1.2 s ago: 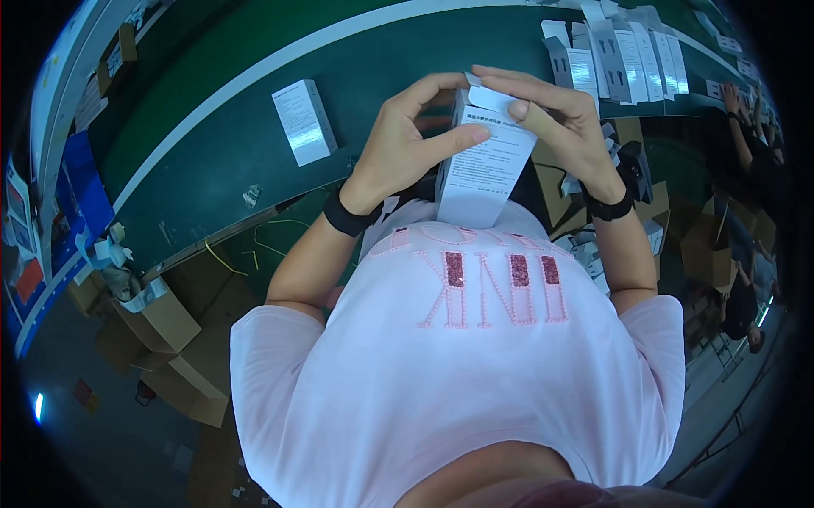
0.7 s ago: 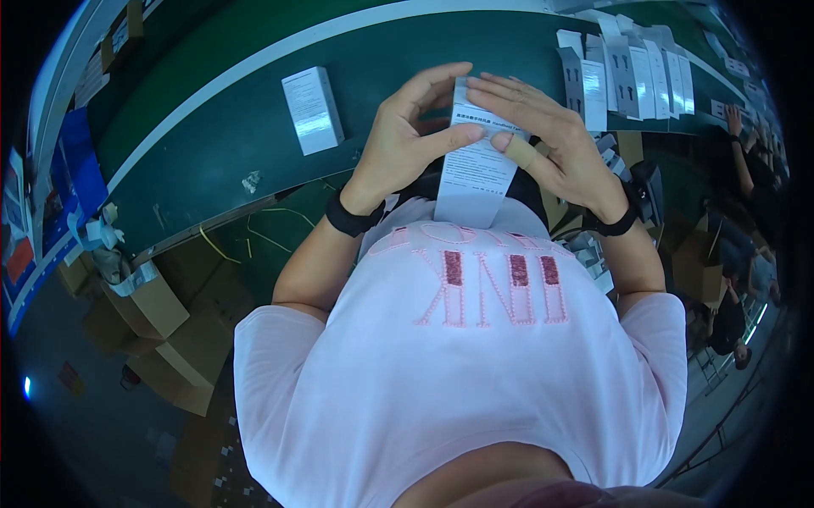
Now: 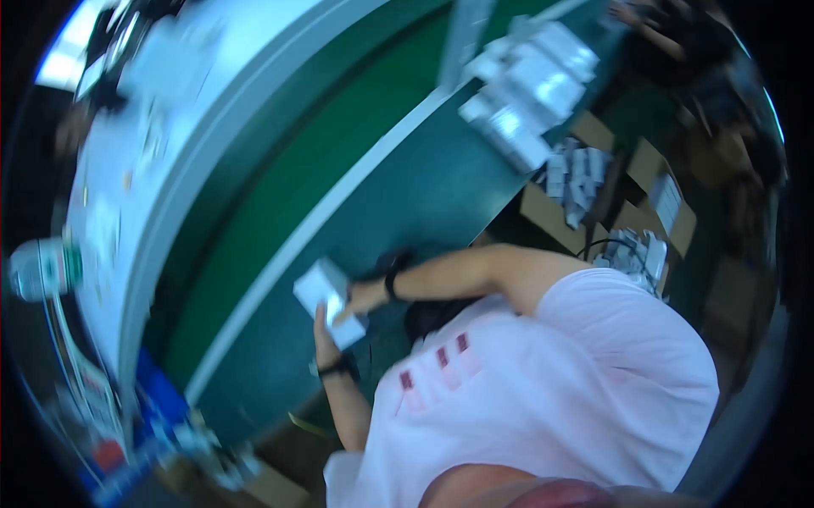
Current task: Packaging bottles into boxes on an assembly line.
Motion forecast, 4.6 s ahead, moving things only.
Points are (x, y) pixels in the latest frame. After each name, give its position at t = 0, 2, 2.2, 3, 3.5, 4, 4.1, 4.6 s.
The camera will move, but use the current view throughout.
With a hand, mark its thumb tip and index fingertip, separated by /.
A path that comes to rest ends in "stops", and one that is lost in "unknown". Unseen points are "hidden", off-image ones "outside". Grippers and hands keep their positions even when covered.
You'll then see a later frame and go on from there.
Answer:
white printed carton: (331, 300) (592, 33) (592, 33) hidden hidden hidden hidden hidden
bubble-wrapped pale blue bottle: hidden (417, 171) (418, 172) (533, 148) (564, 158) (590, 189) (587, 178) (554, 190)
white printed carton: (515, 137) (515, 137) (515, 137) (515, 137) (515, 137) (515, 137) (515, 137) (492, 160)
left hand: (319, 307)/(335, 297) (445, 178)/(377, 181) (443, 193)/(407, 189) (564, 202)/(546, 160) (573, 217)/(551, 165) (586, 219)/(578, 196) (552, 180)/(534, 171) (482, 148)/(466, 150)

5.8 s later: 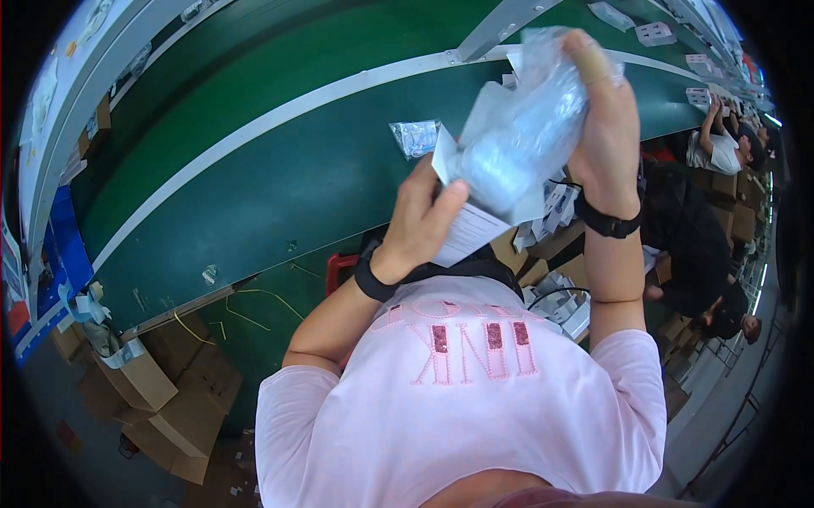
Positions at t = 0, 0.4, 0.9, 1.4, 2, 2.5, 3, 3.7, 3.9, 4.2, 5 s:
bubble-wrapped pale blue bottle: (528, 127) (457, 212) (321, 193) hidden hidden hidden hidden hidden hidden hidden hidden
white printed carton: (468, 222) (450, 237) (331, 218) (391, 220) (414, 229) (442, 245) (457, 241) (675, 114) (638, 114) (646, 99) (646, 99)
small clear accessory bag: (416, 137) (416, 137) (402, 143) (389, 162) (404, 176) hidden hidden hidden hidden hidden hidden
white printed carton: (561, 108) (561, 108) (561, 108) (561, 108) (561, 108) (561, 108) (561, 108) (561, 108) (547, 114) (541, 113) (500, 132)
left hand: (457, 184)/(461, 156) (440, 229)/(432, 168) (317, 219)/(288, 191) (398, 198)/(350, 138) (402, 199)/(355, 152) (429, 225)/(425, 185) (433, 214)/(442, 172) (544, 97)/(502, 91) (541, 114)/(510, 98) (534, 117)/(501, 93) (476, 129)/(472, 128)
right hand: (582, 46)/(553, 39) (488, 196)/(460, 154) (410, 129)/(418, 121) (412, 131)/(403, 118) (433, 143)/(414, 149) (476, 192)/(453, 159) (472, 227)/(459, 183) (678, 128)/(671, 125) (638, 118)/(646, 127) (604, 30)/(628, 15) (618, 32)/(619, 15)

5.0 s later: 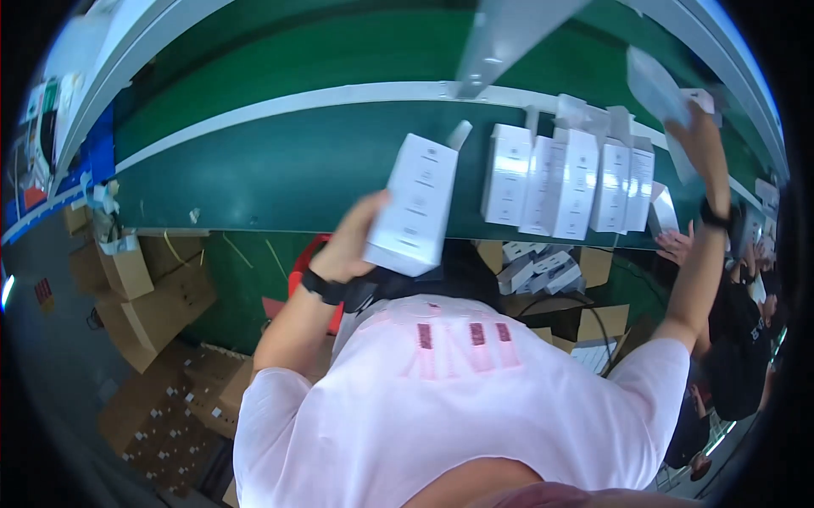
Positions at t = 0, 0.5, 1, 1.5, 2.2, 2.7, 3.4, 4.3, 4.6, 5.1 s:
white printed carton: (415, 203) (322, 194) (235, 185) (235, 185) (235, 185) (235, 185) (323, 187) (267, 284) (263, 299) (253, 229)
bubble-wrapped pale blue bottle: (661, 99) (489, 219) (255, 223) (187, 230) (199, 225) (261, 248) (382, 146) (167, 274) (173, 279) (222, 193)
left hand: (387, 194)/(416, 182) (328, 197)/(338, 172) (305, 236)/(264, 163) (248, 257)/(263, 206) (232, 228)/(205, 204) (302, 272)/(306, 230) (327, 146)/(330, 144) (245, 226)/(285, 207) (238, 242)/(273, 196) (192, 199)/(217, 182)
right hand: (672, 123)/(684, 103) (543, 251)/(564, 220) (309, 246)/(328, 187) (221, 274)/(185, 254) (230, 277)/(200, 261) (285, 266)/(314, 172) (380, 121)/(390, 118) (174, 97)/(188, 127) (219, 177)/(232, 166) (417, 121)/(436, 102)

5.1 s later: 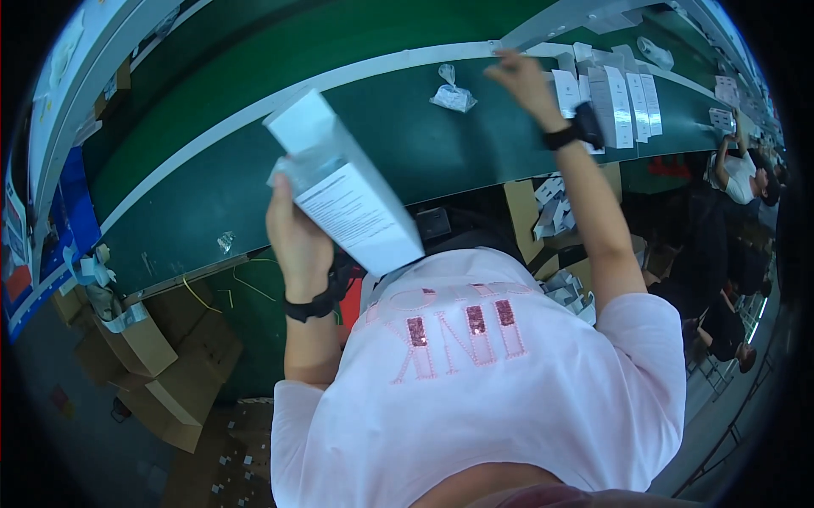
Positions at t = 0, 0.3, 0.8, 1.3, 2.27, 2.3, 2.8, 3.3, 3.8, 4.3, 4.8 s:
white printed carton: (354, 207) (384, 196) (473, 229) (466, 204) (691, 144) (699, 132) (664, 113) stops
bubble-wrapped pale blue bottle: (312, 165) (356, 141) hidden hidden hidden hidden hidden hidden hidden hidden hidden
white printed carton: hidden hidden hidden hidden outside outside outside (369, 174) (395, 173) (378, 155) (378, 155)
bubble-wrapped pale blue bottle: (655, 53) (655, 53) (655, 53) (655, 53) (655, 53) (655, 53) (655, 53) (599, 33) (665, 37) (476, 136) (405, 204)
left hand: (274, 178)/(300, 154) (312, 155)/(332, 135) (477, 191)/(441, 113) (463, 181)/(464, 139) outside outside outside (359, 141)/(364, 149) (382, 135)/(382, 145) (502, 169)/(471, 116) (431, 254)/(420, 184)
right hand: (487, 71)/(494, 55) (447, 79)/(451, 74) (502, 214)/(492, 219) (496, 144)/(478, 107) (707, 157)/(706, 151) (717, 155)/(714, 150) (670, 111)/(684, 121) (591, 32)/(587, 34) (672, 42)/(662, 41) (513, 187)/(508, 130) (446, 244)/(440, 212)

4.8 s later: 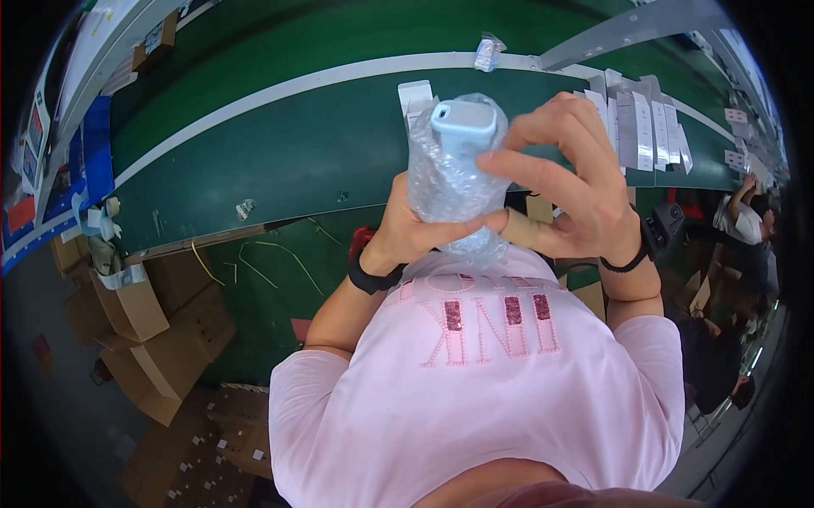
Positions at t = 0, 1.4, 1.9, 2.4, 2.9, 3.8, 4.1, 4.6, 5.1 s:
white printed carton: (417, 108) (459, 164) (468, 175) (410, 167) (477, 188) (527, 202) (521, 200) (527, 187) (722, 200)
bubble-wrapped pale blue bottle: (458, 171) (475, 34) (463, 127) (404, 130) hidden hidden hidden hidden hidden
left hand: (476, 224)/(473, 157) (430, 107)/(425, 126) (437, 124)/(445, 130) (367, 132)/(367, 118) (456, 123)/(453, 110) (521, 211)/(520, 150) (518, 201)/(495, 133) (489, 152)/(465, 101) (290, 103)/(283, 100)
right hand: (503, 204)/(504, 169) outside (474, 126)/(447, 108) (475, 50)/(482, 35) (499, 155)/(485, 139) (577, 169)/(549, 130) (551, 166)/(535, 144) (550, 179)/(550, 135) (735, 214)/(731, 215)

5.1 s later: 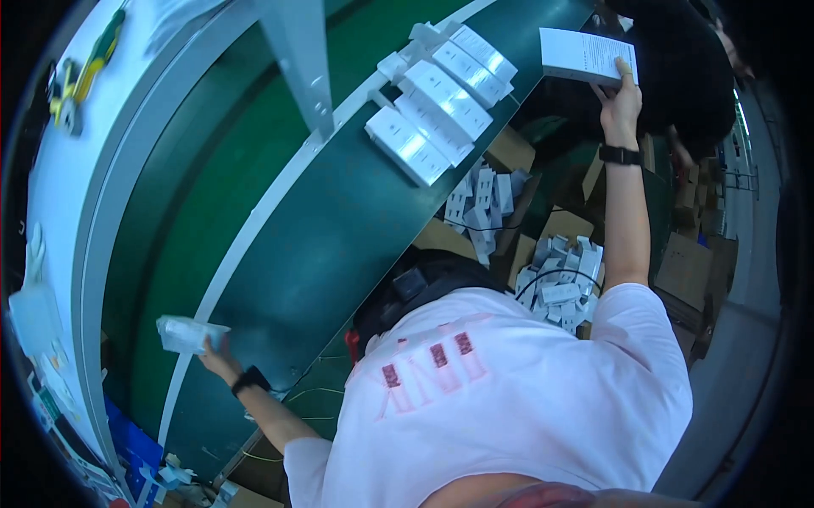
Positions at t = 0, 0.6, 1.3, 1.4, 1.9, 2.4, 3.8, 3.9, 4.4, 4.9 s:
white printed carton: (588, 57) (496, 41) (496, 41) (496, 41) (496, 41) (496, 41) hidden hidden hidden hidden
bubble-wrapped pale blue bottle: (191, 335) (390, 167) (324, 332) (324, 339) (352, 322) (343, 302) (454, 209) (440, 220) (354, 308) (313, 437)
white printed carton: (407, 146) hidden hidden hidden hidden hidden (312, 248) (323, 268) (335, 331) (326, 340)
left hand: (207, 335)/(203, 332) (428, 248)/(379, 204) (363, 368)/(377, 276) (363, 370)/(375, 280) (385, 339)/(367, 277) (382, 333)/(358, 273) (293, 238)/(331, 227) (294, 247)/(333, 236) (339, 313)/(288, 290) (319, 340)/(287, 305)
right hand: (613, 59)/(609, 59) (499, 21)/(499, 6) (370, 321)/(319, 346) (368, 332)/(317, 362) (410, 347)/(366, 376) (409, 302)/(385, 305) (430, 192)/(421, 178) (415, 206)/(395, 180) (349, 293)/(335, 277) (386, 269)/(355, 260)

